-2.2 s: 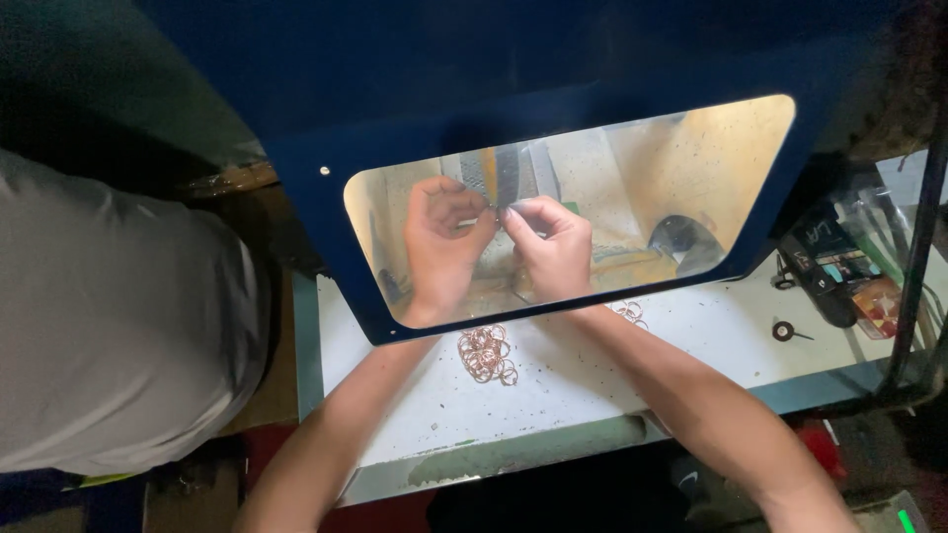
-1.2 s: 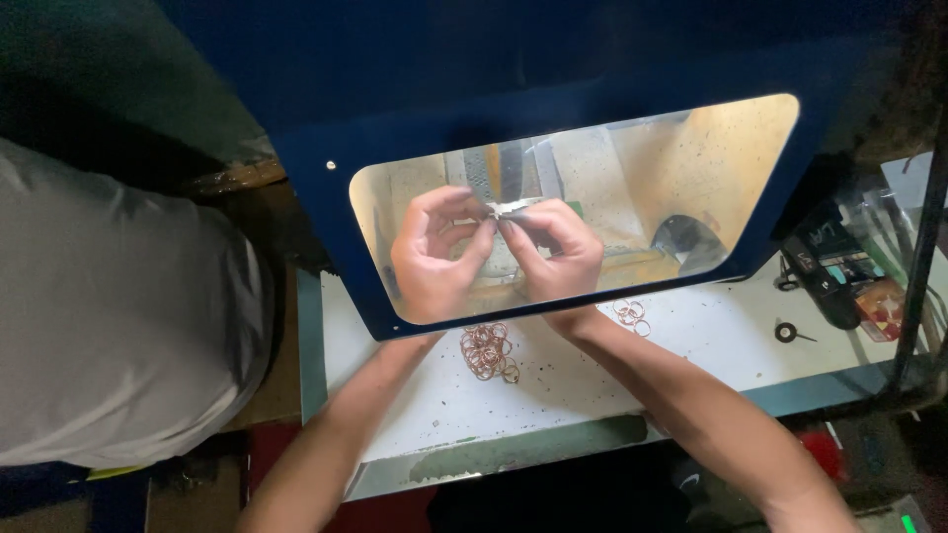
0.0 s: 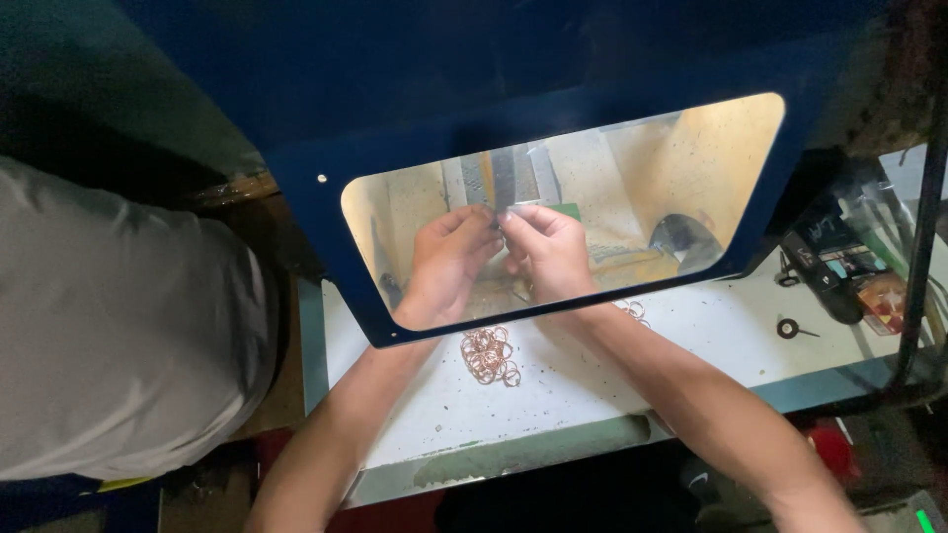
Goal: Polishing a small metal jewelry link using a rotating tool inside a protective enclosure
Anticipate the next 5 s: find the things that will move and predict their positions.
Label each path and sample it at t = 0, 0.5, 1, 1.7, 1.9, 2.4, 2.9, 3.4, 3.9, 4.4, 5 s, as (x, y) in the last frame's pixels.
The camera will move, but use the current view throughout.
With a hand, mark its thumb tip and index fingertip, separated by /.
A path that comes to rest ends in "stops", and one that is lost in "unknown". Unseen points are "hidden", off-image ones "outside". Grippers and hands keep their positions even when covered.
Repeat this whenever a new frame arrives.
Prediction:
left hand: (493, 213)/(496, 214) (492, 211)/(497, 212) (498, 213)/(502, 214) (494, 231)/(483, 215) (496, 219)/(482, 206) (487, 214)/(472, 200) (495, 217)/(485, 211) (491, 212)/(482, 204) (496, 238)/(490, 221) (500, 221)/(500, 221) (488, 220)/(486, 219)

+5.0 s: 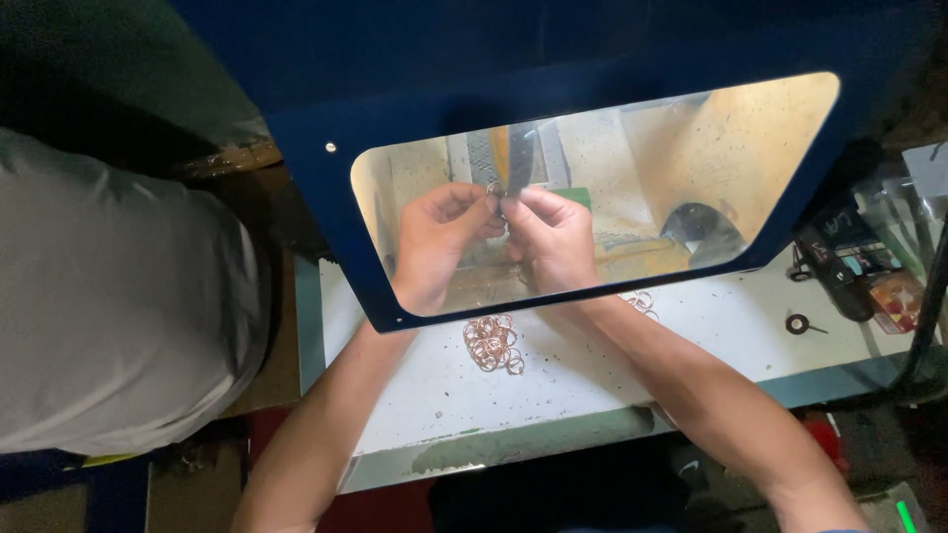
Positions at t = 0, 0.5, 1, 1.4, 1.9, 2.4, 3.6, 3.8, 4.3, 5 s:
left hand: (495, 200)/(493, 200) (510, 213)/(503, 211) (501, 208)/(494, 205) (504, 216)/(504, 197) (501, 212)/(495, 196) (491, 190)/(474, 183) (505, 201)/(477, 191) (503, 192)/(477, 188) (503, 192)/(477, 190) (497, 191)/(467, 189)
right hand: (500, 198)/(498, 195) (514, 209)/(508, 208) (496, 200)/(496, 195) (501, 220)/(507, 208) (510, 207)/(512, 208) (502, 194)/(500, 201) (514, 204)/(519, 213) (512, 200)/(516, 205) (506, 198)/(513, 203) (505, 196)/(512, 207)

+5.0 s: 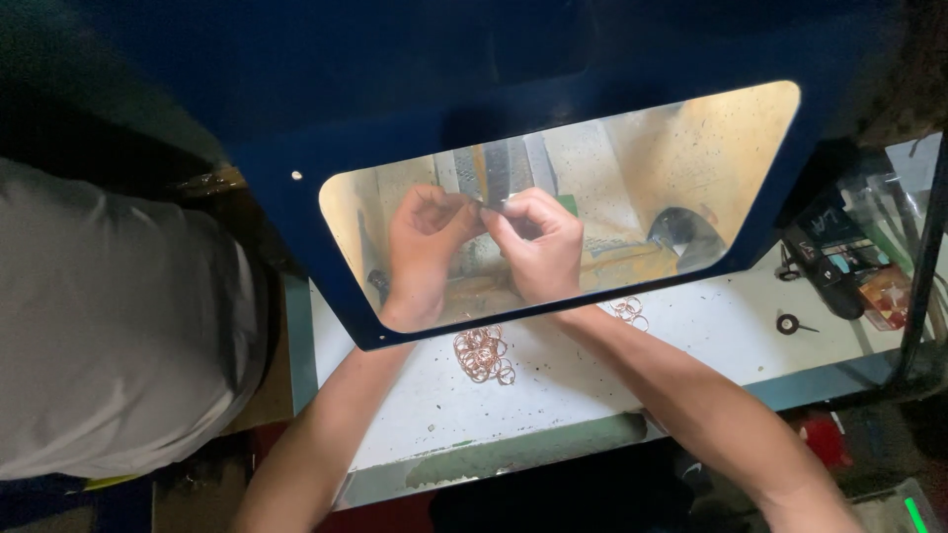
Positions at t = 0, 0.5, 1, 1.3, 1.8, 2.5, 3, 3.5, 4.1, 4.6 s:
small metal jewelry link: (480, 206) (486, 222) (488, 213) (487, 207) (485, 214) (489, 212) (486, 203) (483, 203) (490, 224) (485, 223)
left hand: (477, 204)/(448, 203) (485, 224)/(461, 235) (481, 212)/(452, 207) (485, 206)/(463, 203) (480, 219)/(469, 211) (482, 218)/(474, 203) (484, 214)/(473, 195) (480, 215)/(468, 198) (491, 233)/(484, 230) (480, 227)/(471, 213)
right hand: (485, 209)/(492, 219) (489, 224)/(491, 220) (490, 222)/(492, 219) (489, 211)/(494, 213) (482, 224)/(489, 222) (486, 213)/(481, 215) (492, 209)/(487, 213) (486, 210)/(484, 218) (488, 228)/(485, 223) (484, 234)/(490, 228)

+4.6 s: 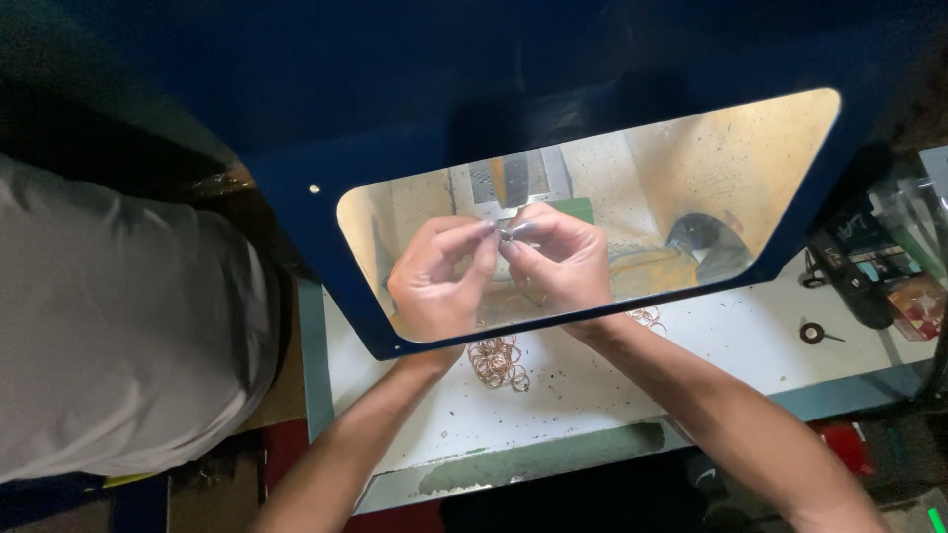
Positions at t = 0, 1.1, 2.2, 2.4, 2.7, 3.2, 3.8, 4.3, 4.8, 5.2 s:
small metal jewelry link: (502, 232) (503, 214) stops
left hand: (497, 237)/(488, 223) (501, 211)/(484, 206) (514, 212)/(497, 211) stops
right hand: (501, 243)/(507, 237) (505, 216)/(504, 220) (498, 225)/(502, 220) (503, 220)/(507, 214) (500, 225)/(506, 223) (502, 225)/(504, 225) (504, 222)/(504, 216) stops

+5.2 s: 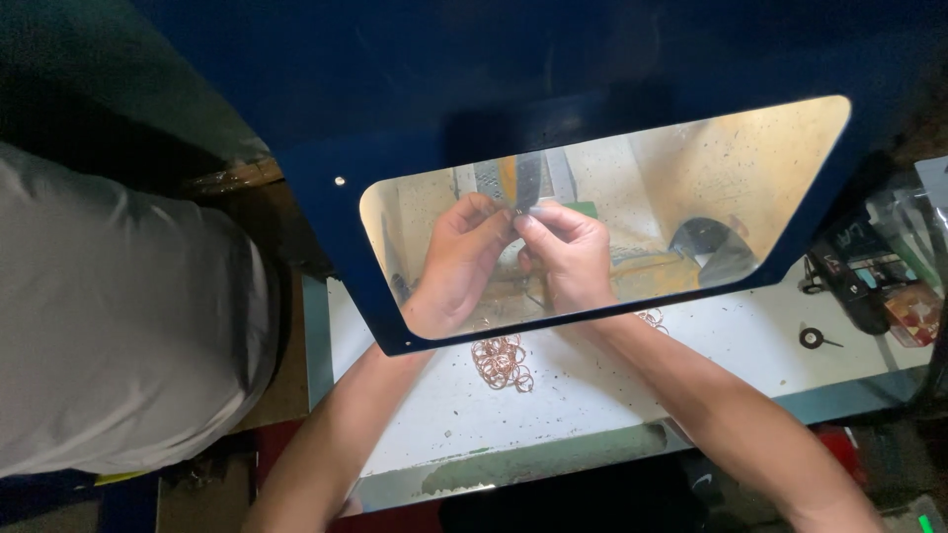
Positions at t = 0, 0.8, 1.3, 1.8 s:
left hand: (524, 213)/(506, 216) (520, 234)/(511, 212) (518, 218)/(510, 208) (509, 227)/(513, 224)
right hand: (516, 220)/(516, 212) (524, 229)/(522, 222) (527, 215)/(528, 212) (550, 201)/(547, 198)

